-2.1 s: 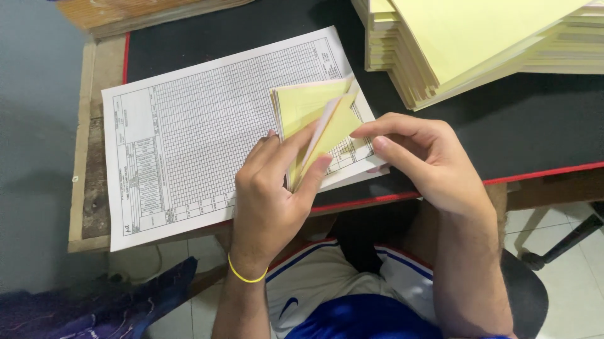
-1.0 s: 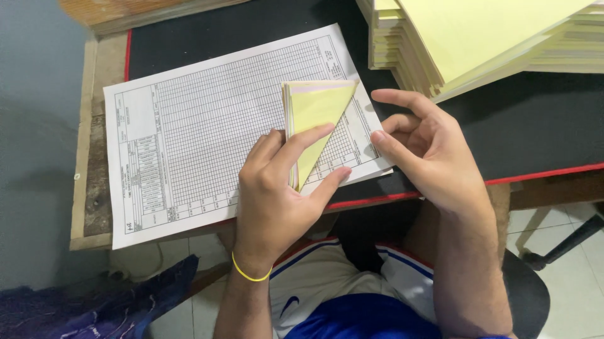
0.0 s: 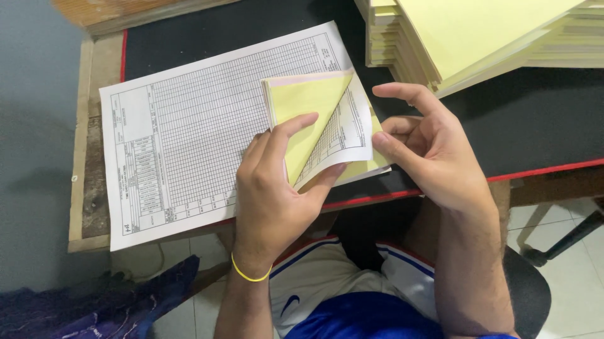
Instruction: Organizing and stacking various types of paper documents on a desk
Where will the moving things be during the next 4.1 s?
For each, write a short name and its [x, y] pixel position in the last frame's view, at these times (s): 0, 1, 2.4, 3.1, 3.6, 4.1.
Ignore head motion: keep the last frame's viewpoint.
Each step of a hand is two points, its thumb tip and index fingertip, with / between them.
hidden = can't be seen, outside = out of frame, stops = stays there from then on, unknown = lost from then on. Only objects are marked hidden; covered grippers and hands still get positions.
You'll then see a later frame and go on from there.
bundle of printed forms with yellow back: [230, 137] [237, 136] [421, 214] outside outside outside
left hand: [344, 164]/[312, 121] [299, 143]/[288, 119] [443, 335]/[352, 251] outside outside outside
right hand: [374, 137]/[374, 94] [383, 137]/[374, 96] [526, 212]/[515, 188] outside outside outside

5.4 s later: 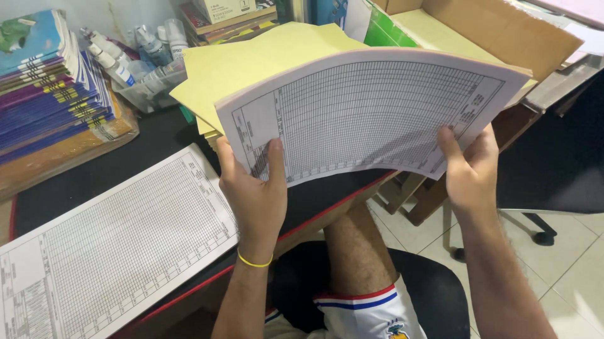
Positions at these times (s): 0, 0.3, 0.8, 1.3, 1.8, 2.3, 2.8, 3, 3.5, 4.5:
bundle of printed forms with yellow back: [363, 115] [362, 115] [381, 169] [359, 259] [373, 262] [401, 216] [358, 118] [357, 120] [353, 120] [349, 115]
left hand: [276, 142]/[248, 129] [277, 141]/[244, 124] [274, 176]/[276, 179] [297, 251]/[304, 256] [258, 291]/[265, 261] [291, 234]/[291, 229] [276, 166]/[249, 156] [274, 161]/[243, 153] [255, 151]/[234, 149] [258, 150]/[233, 145]
right hand: [444, 132]/[458, 108] [442, 131]/[459, 107] [488, 155]/[473, 131] [428, 222]/[409, 212] [450, 225]/[435, 210] [494, 201]/[487, 180] [438, 144]/[453, 119] [434, 139]/[473, 96] [439, 128]/[457, 102] [435, 135]/[442, 108]

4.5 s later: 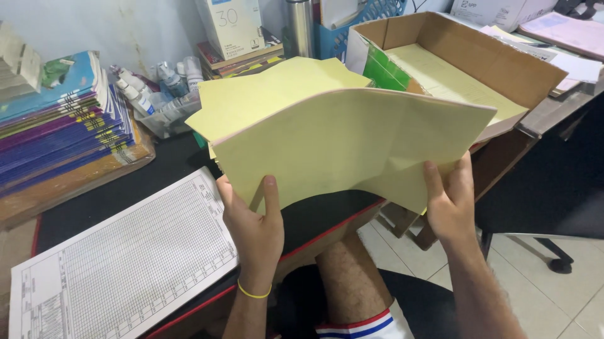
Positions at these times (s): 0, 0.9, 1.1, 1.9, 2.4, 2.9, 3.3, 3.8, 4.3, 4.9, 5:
bundle of printed forms with yellow back: [349, 143] [293, 107] [285, 77] [284, 95] [285, 98] [286, 100] [286, 101] [285, 102] [281, 101] [276, 104] [275, 102]
left hand: [267, 174]/[245, 169] [193, 105]/[190, 89] [181, 68]/[174, 71] [227, 103]/[218, 106] [226, 107]/[219, 104] [225, 109]/[220, 105] [225, 110]/[222, 102] [227, 109]/[222, 102] [225, 108]/[221, 103] [223, 110]/[212, 106] [230, 114]/[192, 87]
right hand: [430, 160]/[435, 137] [396, 70]/[411, 72] [368, 31]/[375, 31] [342, 79]/[352, 74] [344, 84]/[350, 81] [333, 86]/[340, 83] [343, 83]/[352, 78] [344, 85]/[347, 69] [353, 114]/[350, 73] [321, 135]/[330, 120] [323, 132]/[331, 119]

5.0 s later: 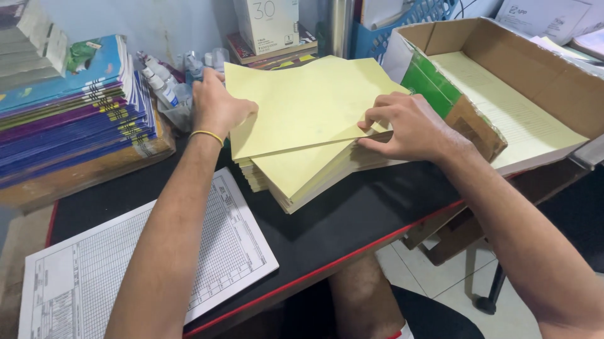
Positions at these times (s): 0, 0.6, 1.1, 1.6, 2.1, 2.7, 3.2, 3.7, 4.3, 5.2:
bundle of printed forms with yellow back: [310, 106] [309, 111] [265, 162] stops
stack of printed grid forms: [127, 262] [127, 262] [127, 262] [128, 287] [121, 293] [125, 292] [124, 292] [127, 290] [125, 290] [131, 278]
left hand: [258, 114]/[221, 82] [246, 292]/[216, 276] [240, 294]/[211, 297] [231, 295]/[205, 292] [233, 301]/[206, 282] [237, 302]/[210, 280] [236, 298]/[207, 272] [238, 298]/[206, 273] [201, 278]/[192, 285] [238, 273]/[201, 267]
right hand: [358, 144]/[368, 131] [349, 128]/[379, 123] [274, 249]/[256, 243] [257, 245]/[242, 242] [257, 248]/[242, 233] [251, 250]/[243, 235] [246, 262]/[238, 244] [249, 256]/[241, 236] [244, 249]/[232, 227] [236, 247]/[229, 229]

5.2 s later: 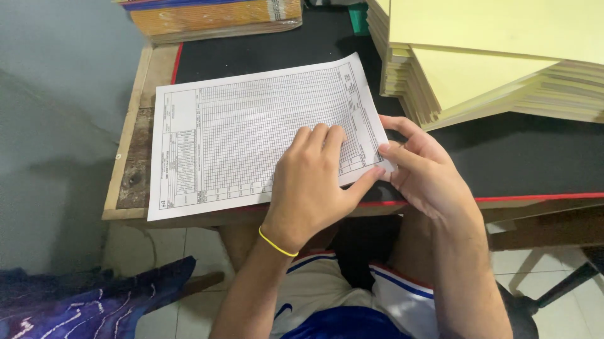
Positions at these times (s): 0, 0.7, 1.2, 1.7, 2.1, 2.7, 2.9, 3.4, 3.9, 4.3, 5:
left hand: [378, 171]/[339, 151] [325, 138]/[309, 155] [331, 142]/[319, 133] [361, 169]/[330, 133] [314, 139]/[309, 98] [326, 157]/[326, 117] [328, 139]/[316, 118] [312, 132]/[300, 99] [343, 147]/[338, 130] [355, 160]/[340, 133] [363, 170]/[338, 126]
right hand: [382, 143]/[371, 123] [385, 151]/[382, 108] [377, 146]/[366, 126] [377, 138]/[387, 161] [385, 143]/[367, 127] [378, 146]/[379, 113] [379, 144]/[365, 130] [381, 150]/[383, 116] [381, 144]/[377, 118] [372, 147]/[360, 146] [378, 149]/[368, 151]

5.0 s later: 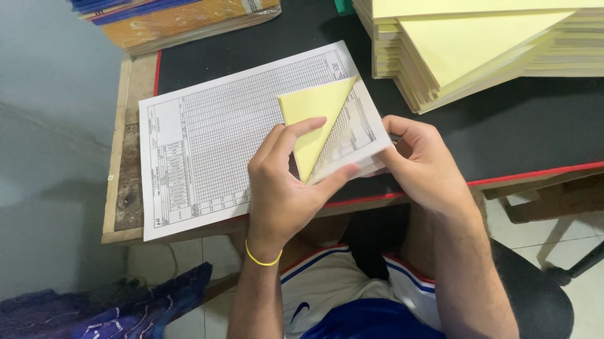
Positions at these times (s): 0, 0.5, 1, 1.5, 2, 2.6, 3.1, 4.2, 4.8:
left hand: [353, 167]/[320, 122] [309, 135]/[300, 150] [301, 137]/[276, 116] [352, 163]/[323, 125] [328, 155]/[308, 115] [357, 171]/[329, 128] [333, 153]/[318, 119] [353, 167]/[318, 112] [319, 141]/[304, 113]
right hand: [370, 141]/[359, 144] [364, 136]/[358, 147] [362, 136]/[365, 153] [366, 128]/[372, 152] [377, 133]/[354, 125] [374, 140]/[372, 97] [379, 143]/[376, 94] [373, 143]/[378, 99] [372, 134]/[362, 126]

